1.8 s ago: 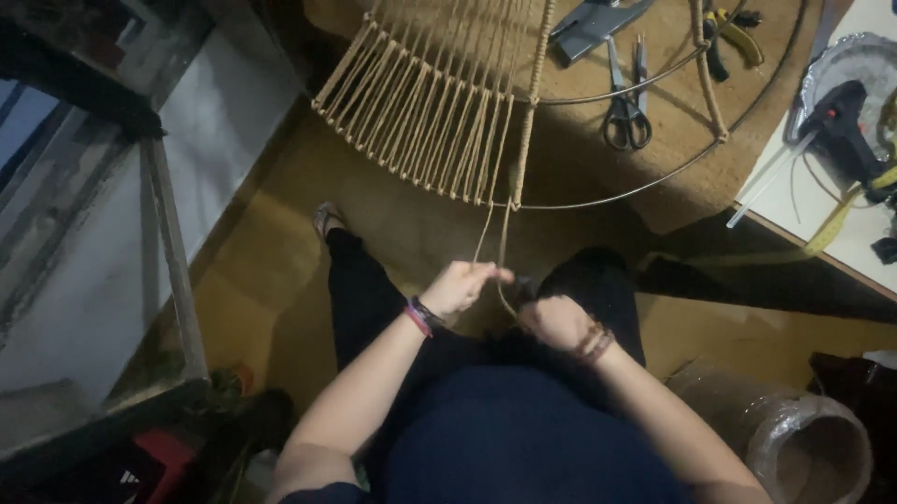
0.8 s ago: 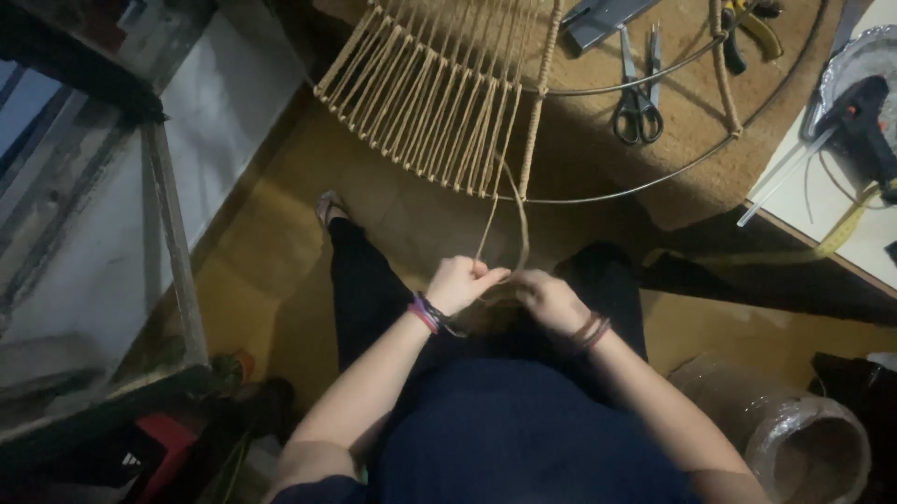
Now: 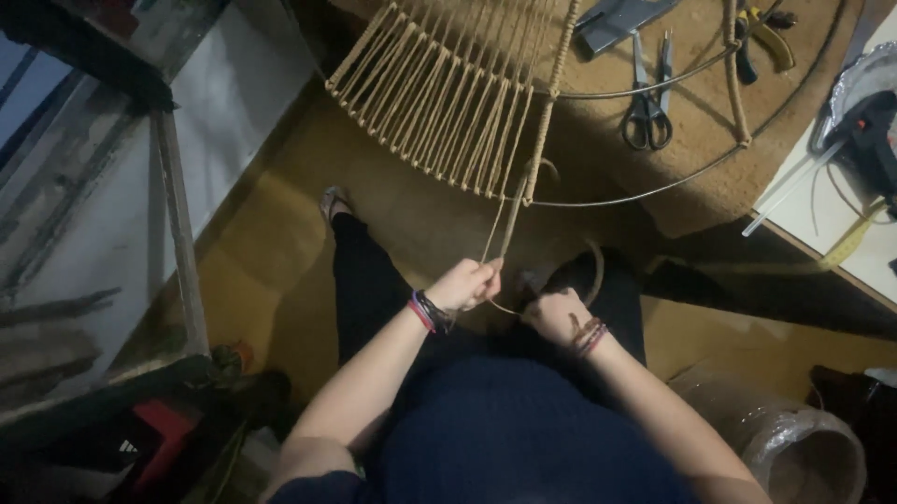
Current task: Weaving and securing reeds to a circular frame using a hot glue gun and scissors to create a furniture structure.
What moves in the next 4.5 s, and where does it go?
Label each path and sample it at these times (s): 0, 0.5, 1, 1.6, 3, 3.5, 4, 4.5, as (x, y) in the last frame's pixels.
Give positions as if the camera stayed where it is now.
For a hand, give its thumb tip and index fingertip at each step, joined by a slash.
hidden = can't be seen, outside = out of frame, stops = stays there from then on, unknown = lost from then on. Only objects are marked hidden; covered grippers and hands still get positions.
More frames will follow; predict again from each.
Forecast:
loose tan weaving cord: (495, 287) (516, 272) (540, 245) (505, 269) (503, 266) (487, 282) (509, 158) (548, 73)
left hand: (500, 266)/(503, 289) (497, 269)/(482, 289) (497, 276)/(480, 280) (498, 263)/(496, 280) (486, 261)/(505, 268) (474, 250)/(491, 271) (488, 140)/(505, 152) (513, 210)/(505, 212)
right hand: (514, 296)/(513, 286) (525, 296)/(519, 283) (545, 263)/(527, 249) (524, 294)/(519, 293) (529, 308)/(529, 313) (527, 305)/(530, 310) (554, 153)/(554, 157) (543, 63)/(550, 85)

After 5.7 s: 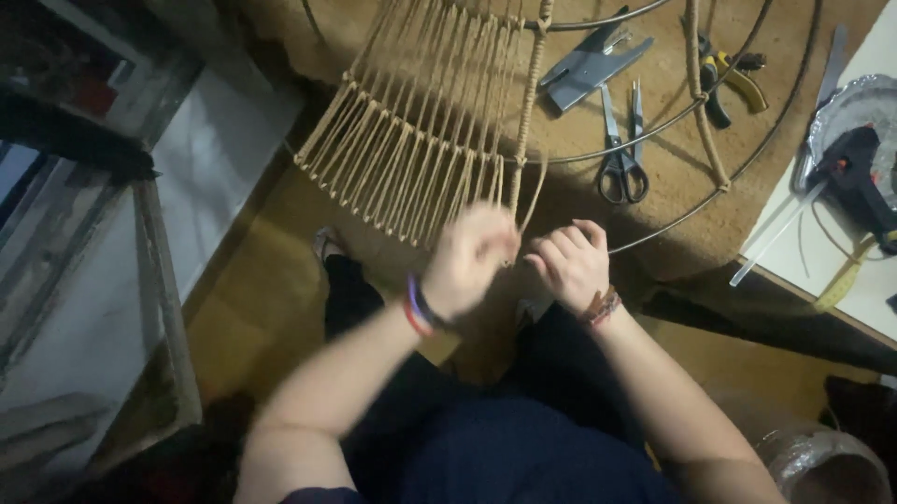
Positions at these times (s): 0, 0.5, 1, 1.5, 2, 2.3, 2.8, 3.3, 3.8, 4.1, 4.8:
loose tan weaving cord: (527, 224) (560, 234) (521, 274) (523, 265) (529, 291) (510, 285) (504, 291) (482, 288) (505, 310) (466, 324) (504, 309)
left hand: (513, 235)/(516, 254) (493, 319)/(483, 320) (499, 295)/(481, 291) (486, 291)/(477, 285) (492, 292)/(478, 291) (485, 294)/(480, 298) (489, 299)/(477, 293) (475, 282)/(472, 284) (485, 285)/(487, 294) (470, 282)/(477, 303) (488, 304)/(482, 297)
right hand: (528, 255)/(534, 248) (571, 267)/(536, 256) (526, 314)/(510, 292) (535, 302)/(511, 281) (539, 286)/(519, 302) (525, 311)/(513, 302) (518, 324)/(501, 295) (540, 283)/(512, 257) (516, 240)/(501, 250) (513, 360)/(522, 357) (534, 301)/(513, 302)

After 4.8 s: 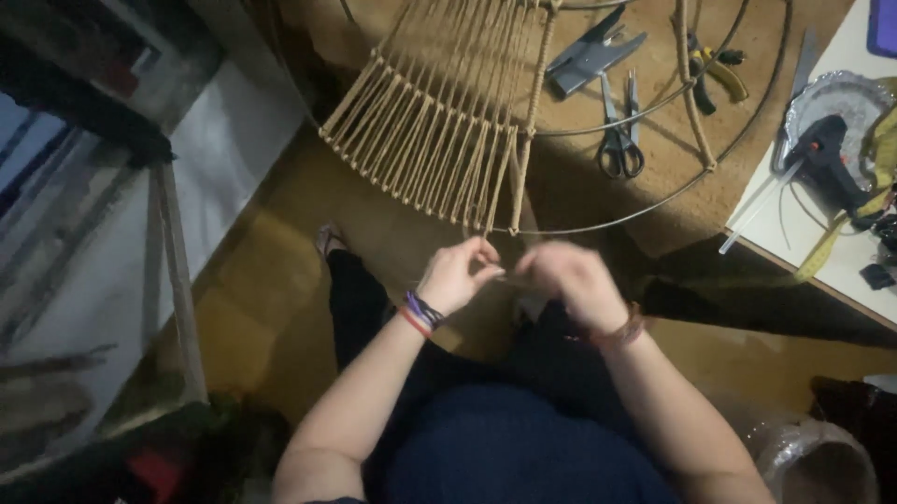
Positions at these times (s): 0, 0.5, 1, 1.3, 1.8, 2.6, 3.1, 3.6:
loose tan weaving cord: (513, 273) (490, 287) (499, 271) (513, 236) (476, 231) (479, 275) (505, 248) (392, 285)
left hand: (498, 270)/(492, 263) (490, 250)/(505, 264) (495, 264)/(492, 265) (491, 256)/(495, 255) (465, 239)/(477, 243) (484, 245)/(481, 269) (490, 253)/(486, 271) (472, 252)/(485, 203)
right hand: (542, 262)/(522, 265) (514, 307)/(516, 308) (524, 284)/(513, 275) (524, 247)/(515, 249) (484, 237)/(486, 239) (524, 296)/(528, 292) (529, 259)/(522, 232) (549, 250)/(547, 214)

